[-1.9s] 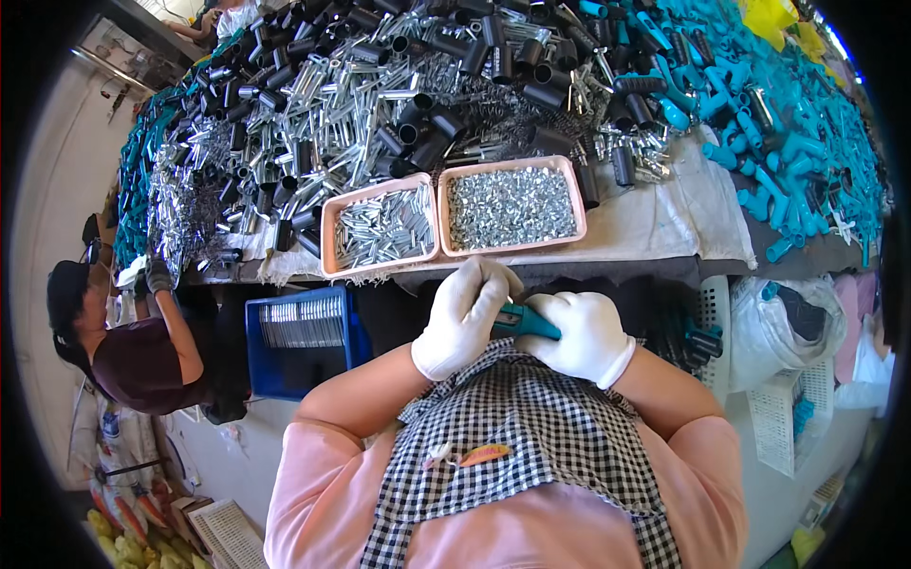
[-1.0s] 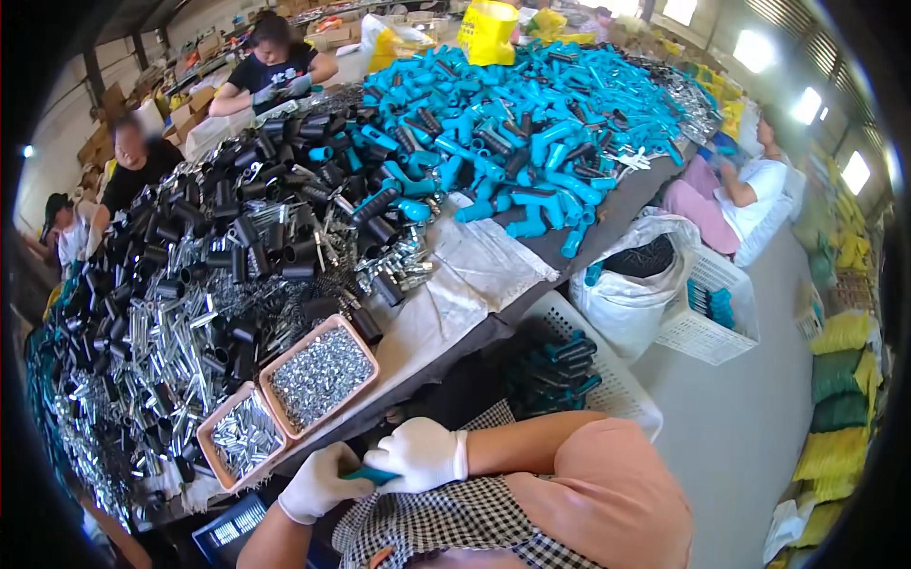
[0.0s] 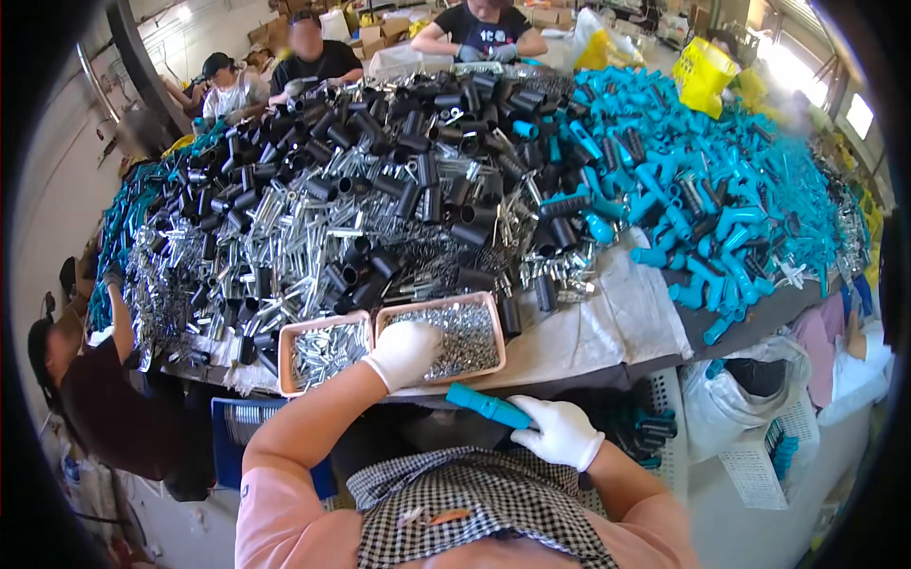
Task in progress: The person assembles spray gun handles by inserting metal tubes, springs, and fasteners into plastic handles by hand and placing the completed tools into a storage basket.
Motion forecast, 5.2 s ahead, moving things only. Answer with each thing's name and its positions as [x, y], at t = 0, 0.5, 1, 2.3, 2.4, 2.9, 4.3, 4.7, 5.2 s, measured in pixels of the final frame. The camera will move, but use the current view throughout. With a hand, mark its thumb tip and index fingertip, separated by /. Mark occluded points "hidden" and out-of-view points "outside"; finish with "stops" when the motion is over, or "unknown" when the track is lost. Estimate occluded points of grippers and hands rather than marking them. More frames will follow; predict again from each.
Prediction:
teal handle body with metal tube: [491, 407] [484, 396] [480, 413] [527, 370] [529, 370] [496, 388] [508, 374] [530, 368] [454, 426]
black plastic sleeve: [407, 201] [407, 201] [407, 201] [407, 201] [407, 201] [407, 201] [407, 201] [433, 195] [434, 385]
left hand: [436, 353]/[429, 354] [449, 382]/[450, 375] [453, 414]/[454, 403] [467, 353]/[467, 342] [461, 349]/[455, 350] [466, 374]/[467, 364] [467, 338]/[441, 304] [435, 214]/[421, 198] [401, 370]/[435, 350]
right hand: [514, 437]/[513, 404] [502, 420]/[504, 390] [486, 428]/[488, 400] [536, 403]/[532, 362] [538, 403]/[532, 363] [517, 398]/[492, 379] [517, 401]/[500, 365] [555, 382]/[520, 368] [464, 425]/[441, 414]

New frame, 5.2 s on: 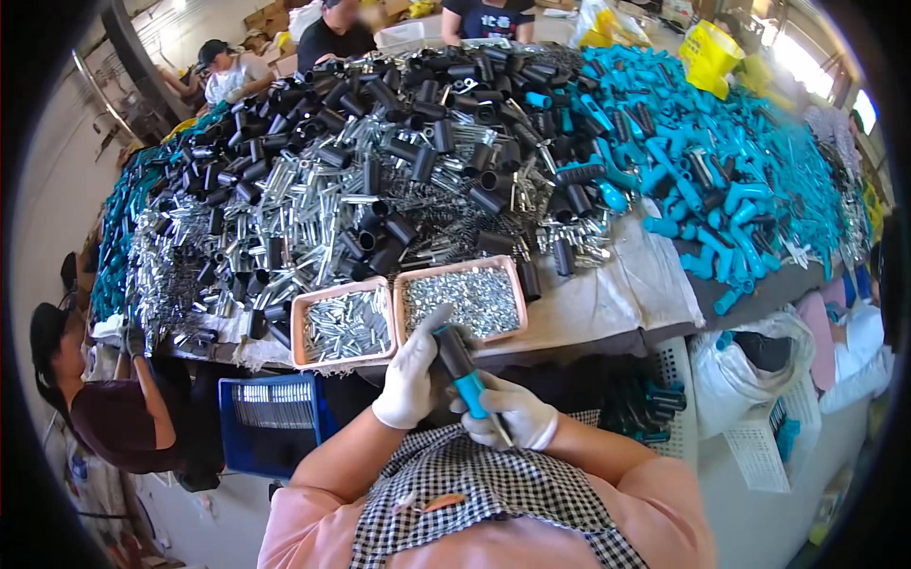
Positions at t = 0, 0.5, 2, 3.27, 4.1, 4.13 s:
teal handle body with metal tube: [473, 394] [456, 415] [437, 389] [416, 405] [392, 392] [396, 396]
black plastic sleeve: [453, 351] [457, 366] [473, 368] [463, 395] [442, 387] [446, 392]
teal elbow grip: hidden hidden hidden [522, 390] [497, 389] [501, 395]
left hand: [420, 336]/[451, 316] [463, 370]/[476, 381] [484, 391]/[473, 367] [460, 408]/[451, 385] [428, 394]/[424, 374] [431, 404]/[429, 382]
right hand: [484, 393]/[457, 383] [492, 333]/[482, 314] [505, 372]/[497, 304] [531, 404]/[503, 375] [501, 407]/[475, 387] [508, 402]/[479, 386]

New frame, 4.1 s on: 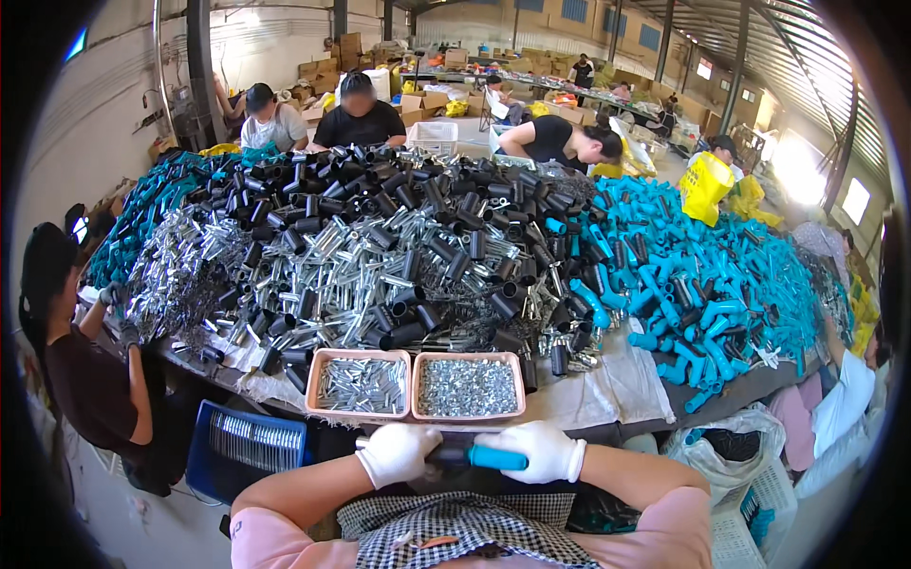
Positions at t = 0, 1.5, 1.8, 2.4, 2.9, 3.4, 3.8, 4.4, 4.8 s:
teal handle body with metal tube: [403, 451] [379, 436] [386, 451] [405, 487] [379, 457] [419, 375] [434, 398] [437, 468] [443, 472]
black plastic sleeve: [450, 454] [414, 428] [429, 442] [439, 487] [420, 441] [442, 408] [432, 432] hidden hidden
teal elbow grip: [500, 459] [451, 425] [461, 440] [478, 483] [456, 421] [473, 450] [448, 459] hidden hidden
small metal fitting: hidden hidden hidden hidden hidden hidden hidden [594, 350] [479, 453]
left hand: [431, 465]/[431, 446] [420, 441]/[418, 432] [425, 451]/[429, 436] [438, 476]/[435, 469] [421, 450]/[420, 438] [411, 374]/[398, 337] [430, 372]/[446, 375] [456, 458]/[444, 475] [460, 471]/[469, 472]
right hand: [505, 466]/[481, 451] [490, 446]/[479, 409] [505, 456]/[486, 432] [510, 423]/[493, 397] [481, 444]/[483, 385] [466, 483]/[468, 423] [524, 440]/[519, 416] [595, 361]/[588, 348] [484, 463]/[479, 450]

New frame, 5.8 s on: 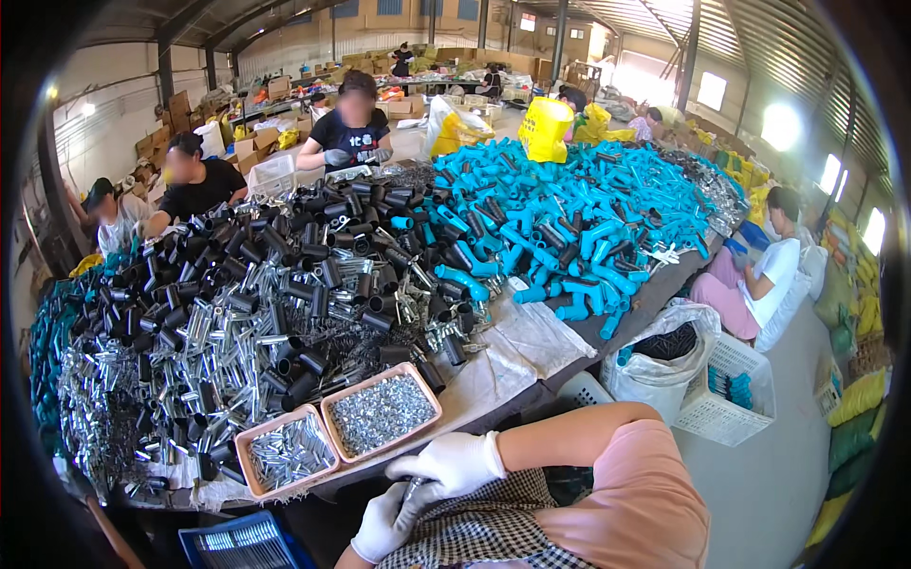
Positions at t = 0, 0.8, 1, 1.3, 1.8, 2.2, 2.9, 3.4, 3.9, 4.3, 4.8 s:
teal handle body with metal tube: [404, 509] [415, 505] [418, 504] [422, 503] [422, 506] [420, 509] [424, 512] [409, 505] [412, 517] [405, 530] [411, 523]
black plastic sleeve: hidden hidden hidden hidden hidden hidden hidden [359, 530] [367, 544] [374, 555] [380, 523]
teal elbow grip: hidden hidden hidden hidden hidden hidden hidden [317, 539] [322, 546] outside [316, 549]
small metal fitting: [417, 482] [426, 484] [428, 484] [432, 485] [442, 475] [441, 483] [446, 489] [459, 474] [455, 486] [443, 488] [457, 493]
left hand: [422, 498]/[417, 494] [429, 508]/[436, 496] [430, 507]/[439, 507] [445, 497]/[436, 485] [454, 502]/[439, 493] [458, 505]/[442, 493] [461, 507]/[448, 495] [439, 501]/[420, 495] [443, 515]/[428, 510] [435, 508]/[433, 516] [439, 523]/[421, 517]
right hand: [424, 497]/[401, 476] [431, 502]/[430, 491] [444, 504]/[437, 501] [435, 485]/[431, 471] [449, 494]/[444, 463] [448, 493]/[446, 468] [468, 494]/[449, 478] [451, 482]/[462, 473] [455, 486]/[474, 484] [455, 504]/[447, 480] [459, 510]/[464, 491]

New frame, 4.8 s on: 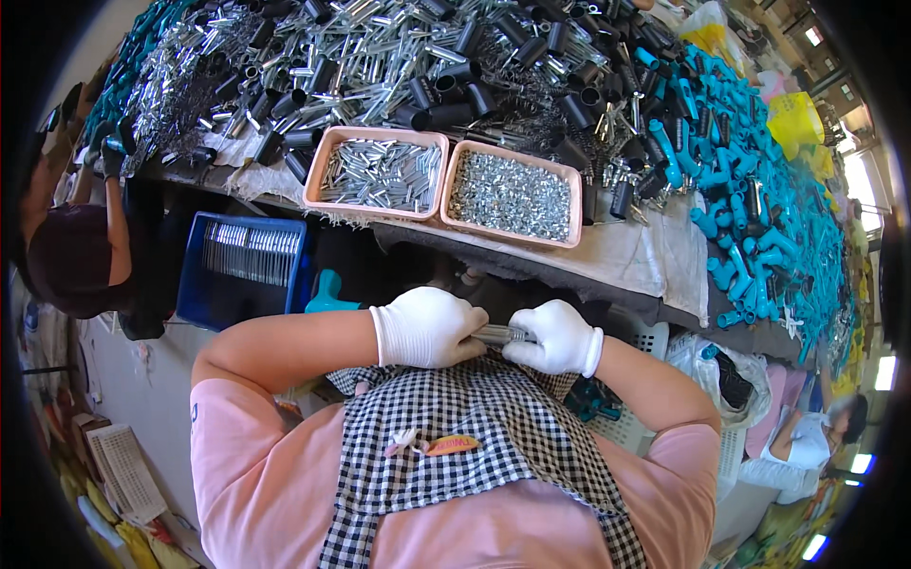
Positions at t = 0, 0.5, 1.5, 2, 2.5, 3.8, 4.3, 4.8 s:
teal handle body with metal tube: [448, 331] [415, 248] hidden hidden hidden hidden hidden hidden
black plastic sleeve: [424, 312] [467, 279] hidden hidden hidden hidden hidden hidden
teal elbow grip: [327, 296] [525, 311] hidden hidden [457, 311] hidden hidden hidden
small metal fitting: [518, 336] [332, 201] hidden hidden hidden hidden hidden hidden
left hand: [476, 353]/[463, 332] [384, 214]/[403, 221] [496, 282]/[504, 291] [465, 260]/[470, 268] [442, 252]/[448, 260] [527, 335]/[518, 326] [524, 326]/[519, 314] [507, 268]/[512, 261]
right hand: [505, 355]/[523, 338] [523, 354]/[512, 268] [490, 290]/[487, 286] [457, 267]/[458, 259] [477, 322]/[465, 292] [557, 340]/[562, 332] [619, 336]/[624, 328] [624, 106]/[628, 109]

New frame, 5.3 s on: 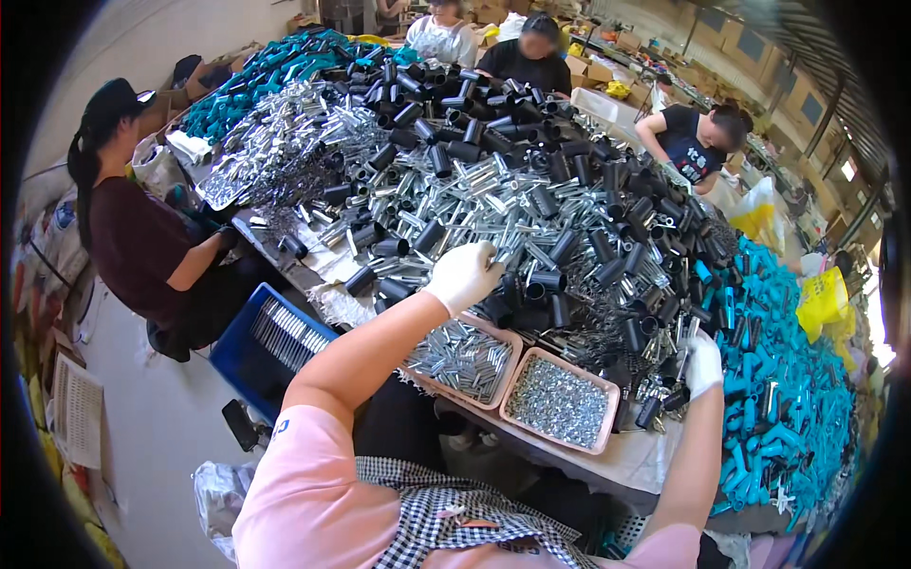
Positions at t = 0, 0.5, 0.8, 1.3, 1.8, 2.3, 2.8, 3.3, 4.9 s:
short metal socket: [693, 331] [628, 432] [629, 431] [637, 436] [530, 447] [564, 480] [614, 489] [592, 496] [574, 493]
slim metal tube: hidden hidden hidden [393, 175] [517, 432] [564, 475] [611, 491] [587, 497] [574, 493]
dark coil spring: hidden hidden hidden hidden hidden hidden [585, 315] [590, 308] [557, 505]
left hand: [500, 265]/[491, 256] [507, 212]/[501, 196] [492, 201]/[488, 189] [402, 188]/[397, 182] [521, 431]/[513, 419] [560, 426]/[596, 422] [572, 339]/[575, 332] [571, 312]/[574, 308] [566, 510]/[587, 487]
right hand: [686, 341]/[685, 329] [622, 432]/[624, 424] [617, 432]/[619, 424] [624, 440]/[638, 422] [525, 457]/[538, 429] [535, 500]/[556, 460] [588, 510]/[597, 471] [579, 512]/[583, 467] [540, 486]/[581, 444]

